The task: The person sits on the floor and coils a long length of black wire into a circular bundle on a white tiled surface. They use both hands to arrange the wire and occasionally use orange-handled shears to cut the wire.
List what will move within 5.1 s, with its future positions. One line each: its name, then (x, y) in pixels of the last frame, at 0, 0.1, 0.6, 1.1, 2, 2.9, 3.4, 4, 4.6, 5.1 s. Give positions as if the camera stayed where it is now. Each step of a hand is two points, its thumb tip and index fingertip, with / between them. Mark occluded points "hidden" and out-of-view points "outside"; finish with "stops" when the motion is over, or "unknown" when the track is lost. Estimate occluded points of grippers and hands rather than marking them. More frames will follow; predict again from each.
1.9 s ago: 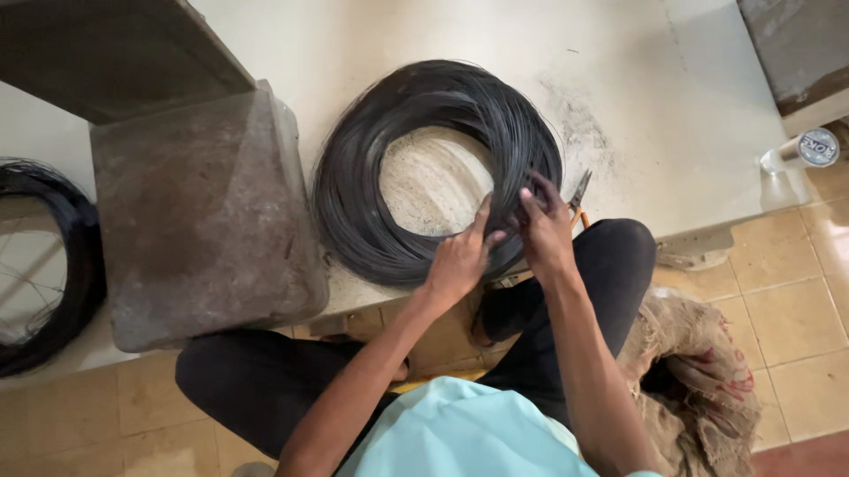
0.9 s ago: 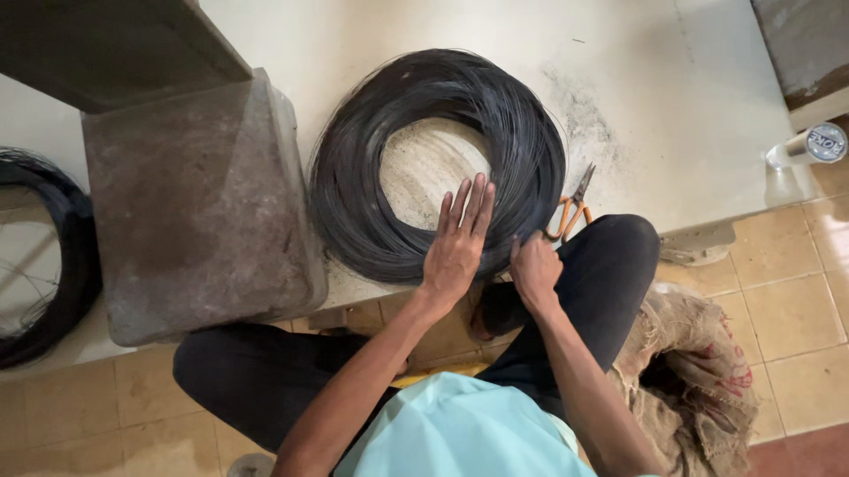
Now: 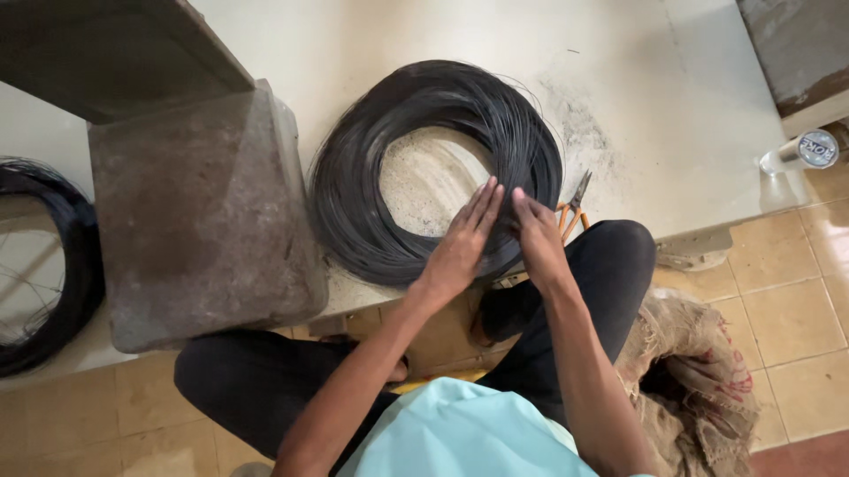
left hand: (478, 247)/(500, 189) (498, 243)/(501, 188) (438, 251)/(478, 224) (467, 236)/(510, 237) (454, 236)/(469, 197) (472, 233)/(489, 195) (480, 213)/(490, 180) (480, 208)/(488, 181) (457, 207)/(478, 178) (472, 229)/(483, 209)
right hand: (510, 186)/(495, 193) (506, 193)/(500, 192) (504, 180)/(497, 189) (511, 190)/(502, 190) (521, 222)/(539, 232) (533, 236)/(545, 247) (539, 236)/(544, 236) (470, 285)/(467, 272) (465, 272)/(459, 261) (522, 188)/(482, 199)

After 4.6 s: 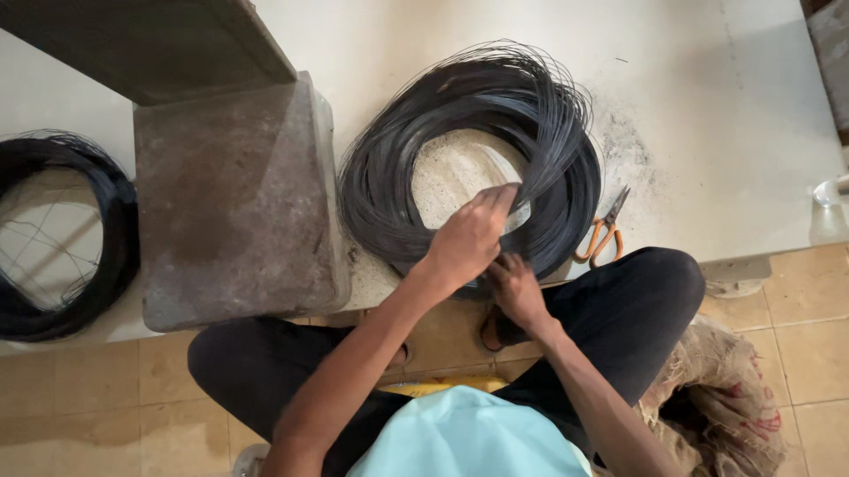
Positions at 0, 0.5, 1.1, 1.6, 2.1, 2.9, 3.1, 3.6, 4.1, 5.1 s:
thin bundle of black wire loops: hidden hidden (473, 174) (485, 157) (505, 149) (480, 176) (480, 168) (482, 171) (486, 169) (483, 160)
left hand: (493, 216)/(517, 188) (506, 239)/(519, 219) (514, 266)/(532, 250) (535, 275)/(548, 261) (548, 277)/(565, 267) (507, 247)/(534, 231) (504, 236)/(532, 217) (502, 244)/(533, 219) (540, 253)/(532, 231) (518, 220)/(519, 209)
right hand: (489, 278)/(484, 266) (560, 201)/(516, 208) (566, 169)/(571, 181) (592, 182)/(595, 177) (616, 188)/(620, 179) (583, 144)/(567, 152) (575, 189)/(589, 209) (557, 260)/(559, 263) (589, 206)/(580, 205) (557, 256)/(565, 252)

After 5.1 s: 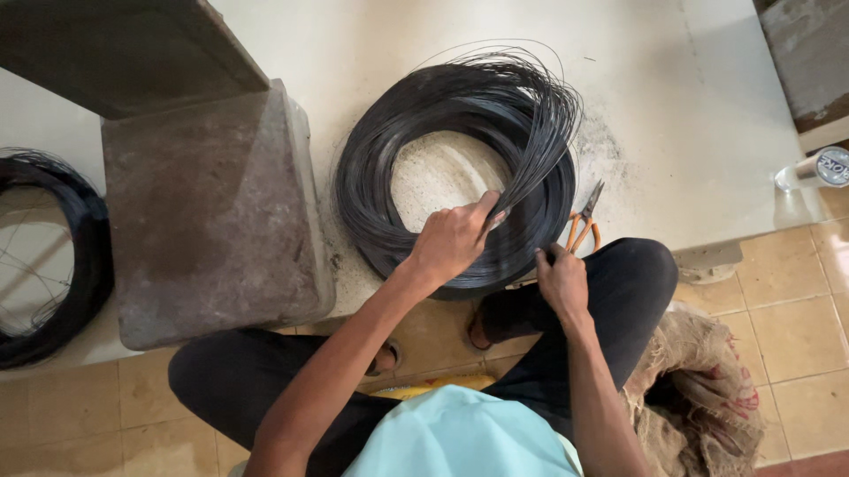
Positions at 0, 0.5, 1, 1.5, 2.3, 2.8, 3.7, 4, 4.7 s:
thin bundle of black wire loops: (459, 162) (459, 175) (462, 178) (465, 171) (475, 173) (473, 168) (466, 177) (481, 205) (475, 231)
left hand: (496, 218)/(496, 207) (480, 259)/(503, 241) (481, 281)/(507, 269) (500, 295)/(506, 274) (376, 126)/(364, 123) (370, 131)/(362, 130) (368, 131)/(362, 137) (386, 145)/(372, 154) (394, 182)/(379, 191)
right hand: (538, 252)/(546, 248) (580, 131)/(554, 154) (570, 154)/(573, 170) (573, 165)/(572, 174) (586, 171)/(582, 182) (583, 187)/(573, 169) (552, 192)/(554, 203) (590, 190)/(594, 197) (559, 240)/(566, 248)

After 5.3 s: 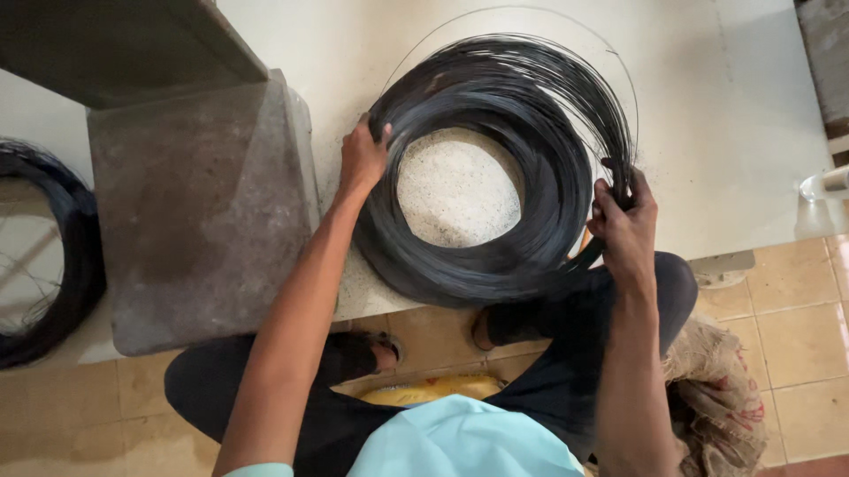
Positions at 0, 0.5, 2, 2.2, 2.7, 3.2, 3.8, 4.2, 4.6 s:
thin bundle of black wire loops: (495, 170) (494, 176) (502, 203) (504, 198) (506, 192) (510, 195) (470, 184) stops
left hand: (387, 123)/(375, 119) (406, 135)/(384, 118) (428, 100)/(434, 89) (421, 84)/(418, 102) (430, 153)/(392, 103) (397, 146)/(391, 108) (513, 233)/(489, 195) (496, 263)/(514, 232) (484, 257)/(507, 237)
right hand: (597, 184)/(605, 165) (596, 189)/(600, 174) (611, 204)/(603, 200) (615, 203)/(605, 195) (616, 200)/(604, 186) (625, 191)/(617, 176) (574, 153)/(572, 147) (593, 179)/(587, 185) (554, 244)/(554, 261)

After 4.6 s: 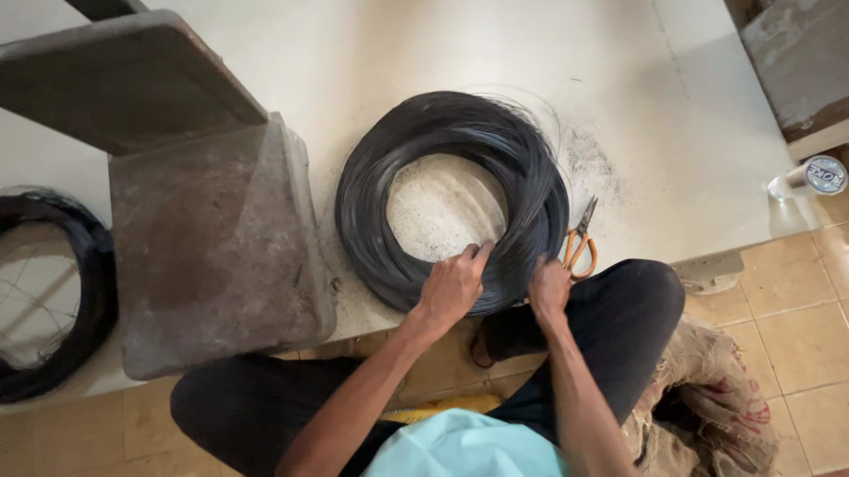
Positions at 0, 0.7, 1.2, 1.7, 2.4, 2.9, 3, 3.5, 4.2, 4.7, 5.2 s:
thin bundle of black wire loops: (451, 199) (459, 196) (449, 194) (448, 196) (453, 195) (451, 183) (449, 183) (445, 179) (444, 198) (447, 198) (457, 183)
left hand: (470, 265)/(489, 245) (473, 268)/(494, 250) (434, 269)/(459, 250) (465, 284)/(445, 275) (461, 270)/(457, 252) (442, 252)/(433, 238) (441, 253)/(428, 248) (439, 255)/(430, 246) (466, 285)/(464, 268) (452, 301)/(452, 279) (423, 316)/(434, 291)
right hand: (542, 256)/(545, 273) (527, 281)/(524, 294) (499, 282)/(509, 308) (505, 289)/(508, 297) (510, 286)/(520, 296) (539, 232)/(550, 231) (543, 227)/(549, 231) (545, 274)/(547, 267) (576, 204)/(536, 206) (531, 172)/(537, 193) (572, 187)/(578, 227)

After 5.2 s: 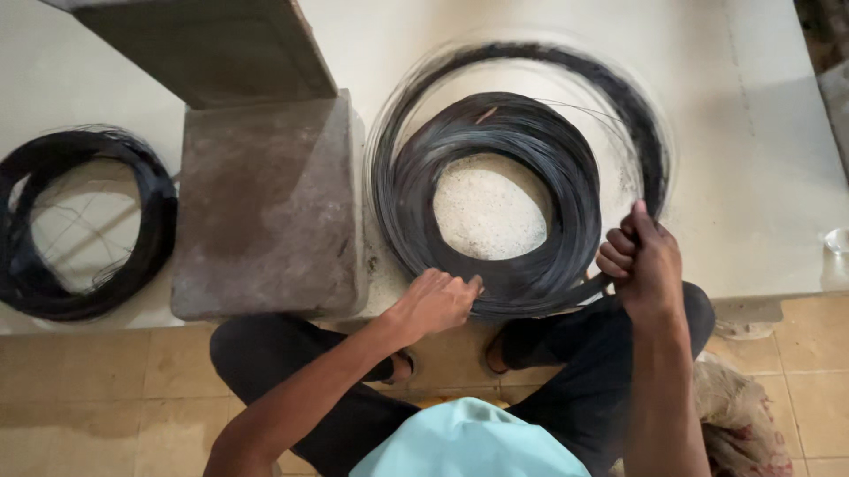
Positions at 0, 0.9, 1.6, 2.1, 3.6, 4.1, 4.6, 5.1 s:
thin bundle of black wire loops: (520, 179) (305, 209) (270, 236) (252, 247) (372, 242) (501, 215) (540, 204) (548, 210)
left hand: (462, 304)/(475, 282) (267, 285)/(268, 283) (292, 343)/(267, 295) (327, 341)/(295, 305) (451, 301)/(455, 267) (546, 312)/(547, 283) (512, 150)/(462, 92) (474, 138)/(477, 121)
right hand: (638, 198)/(638, 238) (380, 242)/(380, 263) (351, 276)/(367, 295) (358, 340)/(375, 369) (449, 229)/(451, 249) (599, 186)/(611, 216) (631, 195)/(645, 225) (644, 206)/(647, 229)

